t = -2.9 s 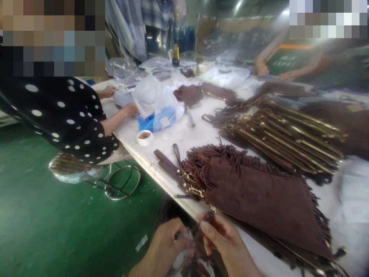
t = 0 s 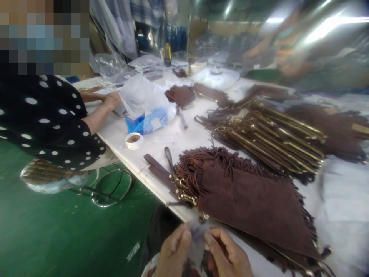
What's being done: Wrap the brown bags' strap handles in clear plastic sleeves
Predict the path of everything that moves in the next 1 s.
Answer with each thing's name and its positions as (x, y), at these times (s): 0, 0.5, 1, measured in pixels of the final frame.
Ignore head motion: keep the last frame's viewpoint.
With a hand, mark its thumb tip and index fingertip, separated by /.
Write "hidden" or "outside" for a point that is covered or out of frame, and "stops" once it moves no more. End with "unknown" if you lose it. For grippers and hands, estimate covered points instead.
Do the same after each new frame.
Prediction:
clear plastic sleeve: (197, 242) (199, 235) (204, 235)
left hand: (192, 230)/(198, 228) (193, 229)/(196, 221) unknown

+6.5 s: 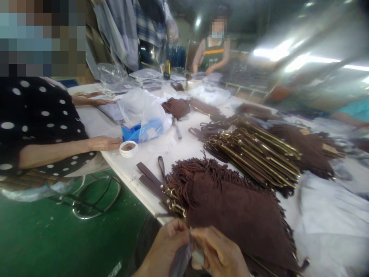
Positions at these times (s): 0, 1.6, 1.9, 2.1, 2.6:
clear plastic sleeve: (182, 255) (188, 256) (187, 259) (187, 262) (190, 264)
left hand: (195, 230)/(187, 233) (187, 232)/(187, 240) (188, 235)/(187, 243) (191, 236)/(188, 242) unknown

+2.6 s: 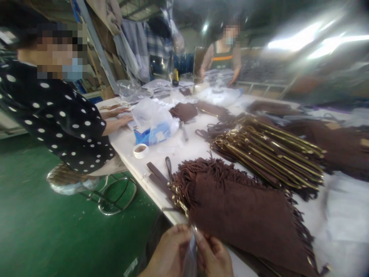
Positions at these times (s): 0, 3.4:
brown fringed suede bag with strap: (242, 215) (250, 214)
clear plastic sleeve: (191, 252) (199, 246)

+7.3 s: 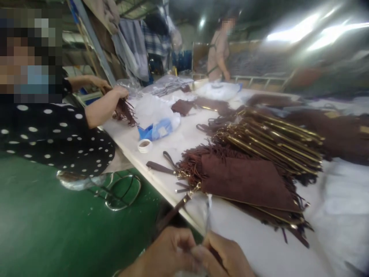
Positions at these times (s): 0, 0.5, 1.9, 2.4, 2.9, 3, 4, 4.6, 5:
brown fringed suede bag with strap: (245, 182) (240, 179) (229, 175) (230, 176) (229, 176) (231, 176) (233, 177) stops
clear plastic sleeve: (193, 268) (150, 251) (146, 241) (148, 241) stops
left hand: (202, 273)/(195, 262) (147, 240)/(146, 247) (148, 237)/(145, 240) (150, 240)/(147, 244) (153, 239)/(151, 242) (154, 236)/(153, 240) (152, 237)/(149, 242) (151, 237)/(150, 243) (154, 235)/(152, 243)

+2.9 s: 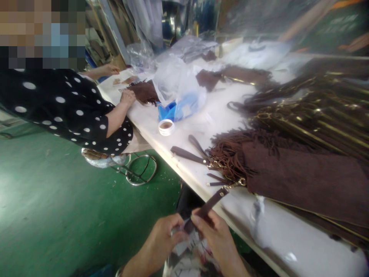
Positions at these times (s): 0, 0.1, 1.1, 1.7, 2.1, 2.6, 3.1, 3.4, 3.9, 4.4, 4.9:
brown fringed suede bag with strap: (301, 177) (301, 177) (304, 179) (306, 181) (308, 180) (314, 184) (313, 182) (310, 182) (302, 180) (303, 179) (307, 180)
clear plastic sleeve: (180, 237) (181, 237) (180, 233) (181, 236) (182, 237) (183, 235) (174, 225) (177, 235) (176, 241) (177, 241) (181, 241)
left hand: (185, 233)/(183, 236) (186, 230)/(186, 234) (184, 230)/(180, 235) (183, 231)/(183, 238) (186, 230)/(185, 238) (185, 223)/(183, 234) (179, 213)/(176, 224) (184, 221)/(182, 232) (182, 227)/(180, 237) (182, 224)/(182, 235) (185, 226)/(186, 238)
right hand: (194, 216)/(194, 216) (195, 214)/(195, 214) (198, 214)/(198, 213) (197, 213)/(196, 212) (197, 215)/(196, 214) (201, 222)/(203, 226) (202, 217)/(196, 224) (205, 218)/(198, 222) (201, 210)/(197, 209) stops

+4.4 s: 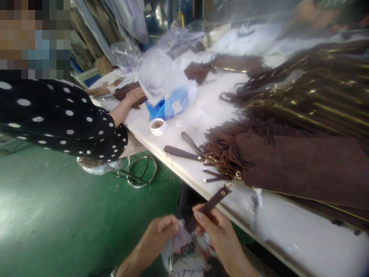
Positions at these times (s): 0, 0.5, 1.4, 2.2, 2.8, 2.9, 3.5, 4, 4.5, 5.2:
brown fringed suede bag with strap: (300, 167) (304, 168) (305, 169) (304, 168) (306, 168) (305, 169) (307, 167) (307, 169) (307, 168) (318, 170)
clear plastic sleeve: (176, 242) (180, 243) (185, 239) (187, 236) (189, 233) (189, 233) (192, 240) (182, 236) (201, 224) (224, 203)
left hand: (180, 225)/(181, 236) (183, 227)/(186, 239) (191, 233)/(193, 231) (187, 222)/(189, 218) (184, 225)/(185, 228) (184, 227)/(186, 230) (197, 225)/(196, 227) (184, 227)/(181, 231) (206, 213)/(205, 219) unknown
right hand: (197, 211)/(195, 210) (199, 211)/(197, 208) (199, 211)/(198, 208) (200, 211)/(200, 211) (200, 212)/(200, 212) (200, 212)/(200, 212) (198, 216)/(199, 216) (222, 201)/(211, 200) (230, 193)/(220, 199) (236, 193)/(224, 193)

